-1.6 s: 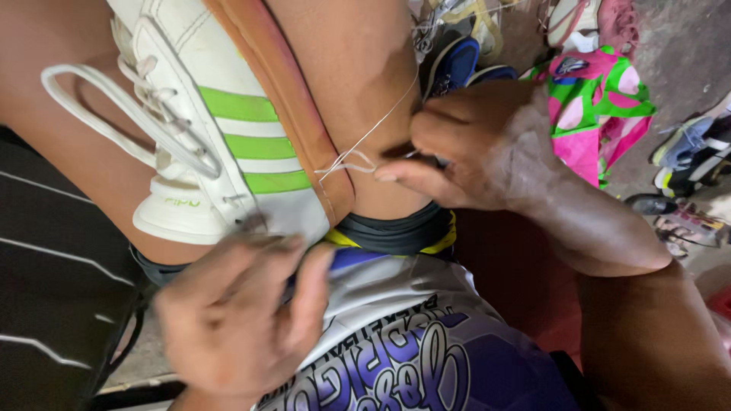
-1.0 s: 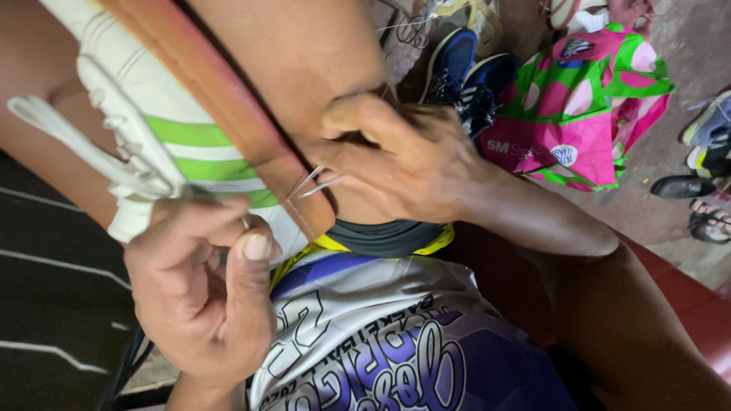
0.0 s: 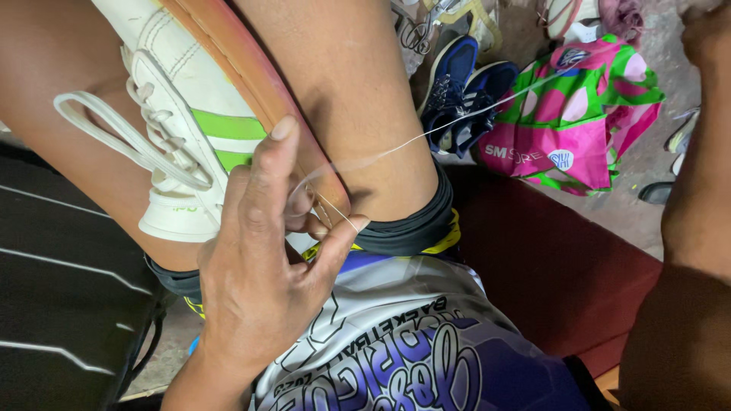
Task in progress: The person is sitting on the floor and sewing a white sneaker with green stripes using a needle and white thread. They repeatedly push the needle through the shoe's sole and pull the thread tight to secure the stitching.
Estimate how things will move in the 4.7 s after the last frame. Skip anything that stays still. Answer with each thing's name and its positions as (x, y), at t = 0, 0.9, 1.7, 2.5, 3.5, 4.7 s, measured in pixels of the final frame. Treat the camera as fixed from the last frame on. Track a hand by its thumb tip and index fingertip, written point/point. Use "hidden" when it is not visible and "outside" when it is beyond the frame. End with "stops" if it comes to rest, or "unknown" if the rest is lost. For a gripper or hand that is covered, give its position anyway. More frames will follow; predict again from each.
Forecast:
white sneaker with green stripes: (206, 114) (223, 116) (230, 111) (230, 116) (234, 129) (226, 118)
sewing awl with wooden handle: (345, 195) (387, 188) (352, 180) (360, 178) (336, 186) (332, 175)
white sewing thread: (394, 148) (332, 173) (328, 175) (338, 186) (382, 126) (322, 177)
left hand: (364, 226)/(274, 123) (248, 249)/(236, 228) (151, 254)/(149, 258) (263, 223)/(251, 208) (284, 241)/(280, 214) (300, 211)/(274, 175)
right hand: outside/(658, 7) (355, 233)/(343, 155) (295, 229)/(312, 142) (346, 205)/(368, 181) (282, 178)/(311, 184) (370, 189)/(341, 164)

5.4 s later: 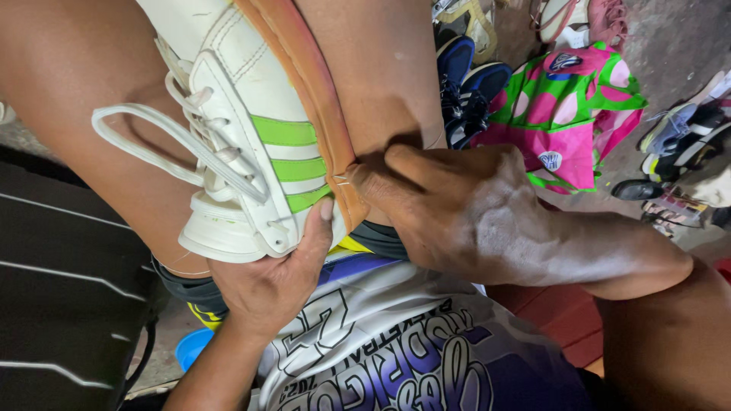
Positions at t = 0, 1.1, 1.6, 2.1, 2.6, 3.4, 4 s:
white sneaker with green stripes: (265, 120) (274, 110) (275, 112) (266, 115) (233, 123) (249, 119) (252, 123)
sewing awl with wooden handle: (352, 174) (408, 152) (407, 157) (402, 163) (355, 180) (357, 176) (461, 134)
white sewing thread: (343, 180) (218, 256) (132, 231) (242, 288) (331, 184) (337, 176) (374, 162)
left hand: (325, 207)/(309, 182) (200, 253)/(144, 226) (226, 233)/(206, 238) (154, 337)/(192, 327) (277, 224)/(284, 221) (291, 227)/(281, 196) (291, 240)/(297, 242)
right hand: (404, 201)/(363, 170) (366, 162)/(378, 158) (360, 165)/(373, 159) (365, 173)/(370, 162) (385, 189)/(367, 167) (362, 187)/(381, 162) (413, 152)/(474, 131)

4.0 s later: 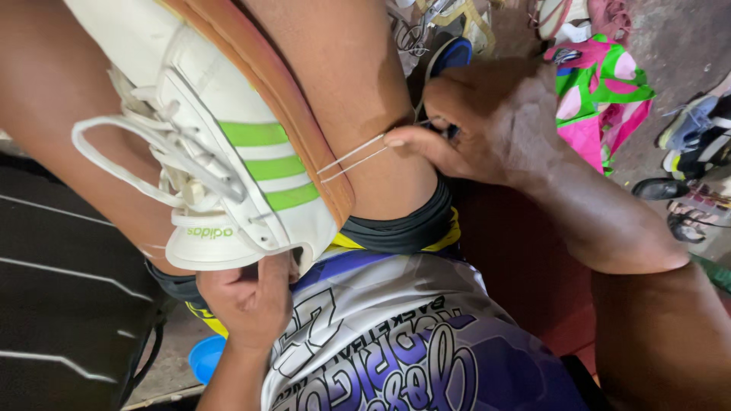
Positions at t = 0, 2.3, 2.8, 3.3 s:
sewing awl with wooden handle: (436, 126) hidden (378, 182) (365, 199)
white sewing thread: (352, 158) (362, 157) (342, 178) (333, 188)
left hand: (274, 237)/(282, 239) (369, 211)/(293, 104) (283, 270)/(258, 251) (272, 235)/(266, 222)

